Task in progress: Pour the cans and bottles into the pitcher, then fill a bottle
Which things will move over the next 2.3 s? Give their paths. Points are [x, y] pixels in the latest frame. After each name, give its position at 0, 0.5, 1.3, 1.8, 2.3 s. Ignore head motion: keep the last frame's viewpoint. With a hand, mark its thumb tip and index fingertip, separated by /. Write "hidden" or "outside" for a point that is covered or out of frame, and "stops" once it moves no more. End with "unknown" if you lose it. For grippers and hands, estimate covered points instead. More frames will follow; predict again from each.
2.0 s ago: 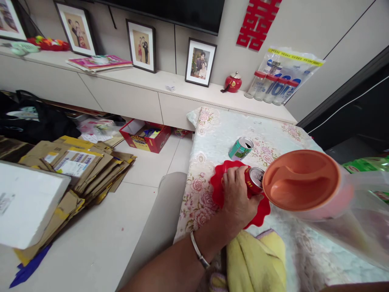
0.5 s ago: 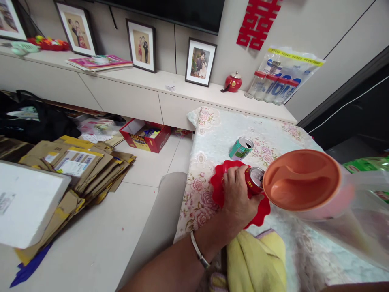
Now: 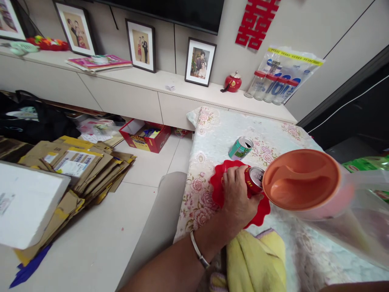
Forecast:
clear pitcher with orange lid: hidden [335, 199] [329, 174] [330, 177] [336, 191]
left hand: [263, 191]/[251, 170] [255, 190]/[250, 169] [254, 190]/[246, 168] stops

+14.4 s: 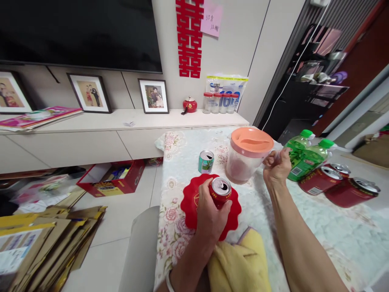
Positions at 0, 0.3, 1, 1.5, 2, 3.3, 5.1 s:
open red drink can: [219, 192] [220, 192] [218, 191] [224, 193] [233, 200] [234, 203] hidden
yellow cloth: [239, 264] [239, 264] [228, 268] [280, 274] [261, 245] [260, 250] [267, 266]
left hand: [225, 201]/[213, 180] [224, 200]/[213, 180] [225, 199]/[213, 180] [229, 203]/[219, 179] [239, 209]/[231, 183] [244, 214]/[235, 187] unknown
right hand: [286, 144]/[280, 157] [284, 143]/[275, 155] outside/[209, 259] [276, 239]/[257, 221] [270, 212]/[249, 197] [265, 211]/[249, 200] [275, 205]/[264, 192]

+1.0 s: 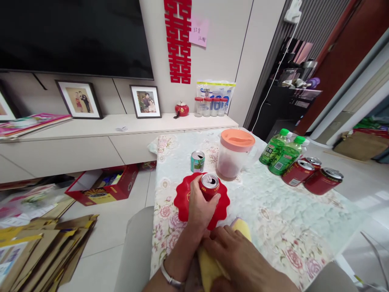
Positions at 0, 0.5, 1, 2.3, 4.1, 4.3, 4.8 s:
open red drink can: [208, 187] [213, 188] [221, 194] [222, 196] hidden [236, 192] [232, 195]
yellow cloth: [219, 255] [260, 250] [245, 229] [245, 235] [252, 247] [252, 246] [248, 247]
left hand: [215, 194]/[204, 177] [218, 197]/[208, 175] [227, 201]/[219, 178] [231, 205]/[222, 181] unknown
right hand: outside/[200, 248] [255, 220]/[239, 207] [250, 199]/[233, 188] [247, 199]/[234, 191] [254, 192]/[246, 183] [256, 192]/[247, 189] [250, 193]/[234, 184]

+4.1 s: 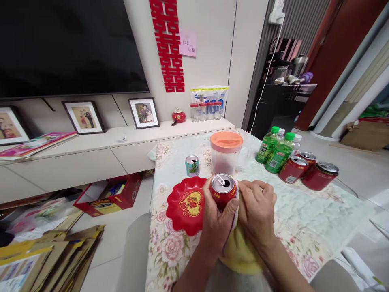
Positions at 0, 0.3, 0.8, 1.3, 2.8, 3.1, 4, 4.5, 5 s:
open red drink can: hidden [222, 192] [217, 195] [215, 200] [215, 195] [218, 198] [218, 203] [209, 198] [216, 198]
yellow cloth: [240, 246] [240, 244] [236, 246] [231, 259] [236, 252] [239, 253] [238, 256] [231, 257] [236, 243]
right hand: [240, 191]/[233, 182] [241, 191]/[233, 189] [235, 192]/[222, 185] [229, 190]/[214, 194] [232, 201]/[224, 182] [234, 190]/[219, 186] [238, 193]/[220, 189] [226, 198]/[217, 191] [231, 209]/[231, 187]

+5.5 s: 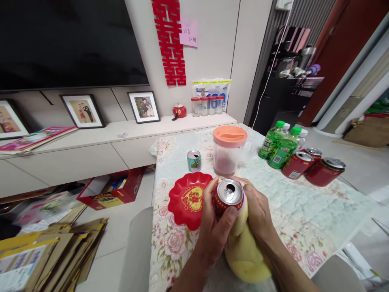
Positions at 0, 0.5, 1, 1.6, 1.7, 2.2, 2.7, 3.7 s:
open red drink can: [229, 199] [220, 194] [231, 204] [226, 202] [226, 202] [229, 202] [231, 200] [223, 195]
yellow cloth: [244, 247] [242, 239] [247, 252] [245, 254] [245, 253] [247, 254] [246, 252] [244, 247]
left hand: [232, 206]/[220, 181] [227, 199]/[213, 184] [242, 210]/[224, 186] [238, 208]/[217, 182] [237, 206]/[217, 182] [243, 213]/[221, 185] [237, 205]/[224, 182] [231, 202]/[216, 183]
right hand: [245, 184]/[229, 181] [238, 202]/[238, 183] [248, 186]/[231, 182] [238, 184]/[226, 187] [239, 185]/[227, 186] [245, 187]/[234, 184] [246, 182]/[233, 183] [240, 193]/[234, 186]

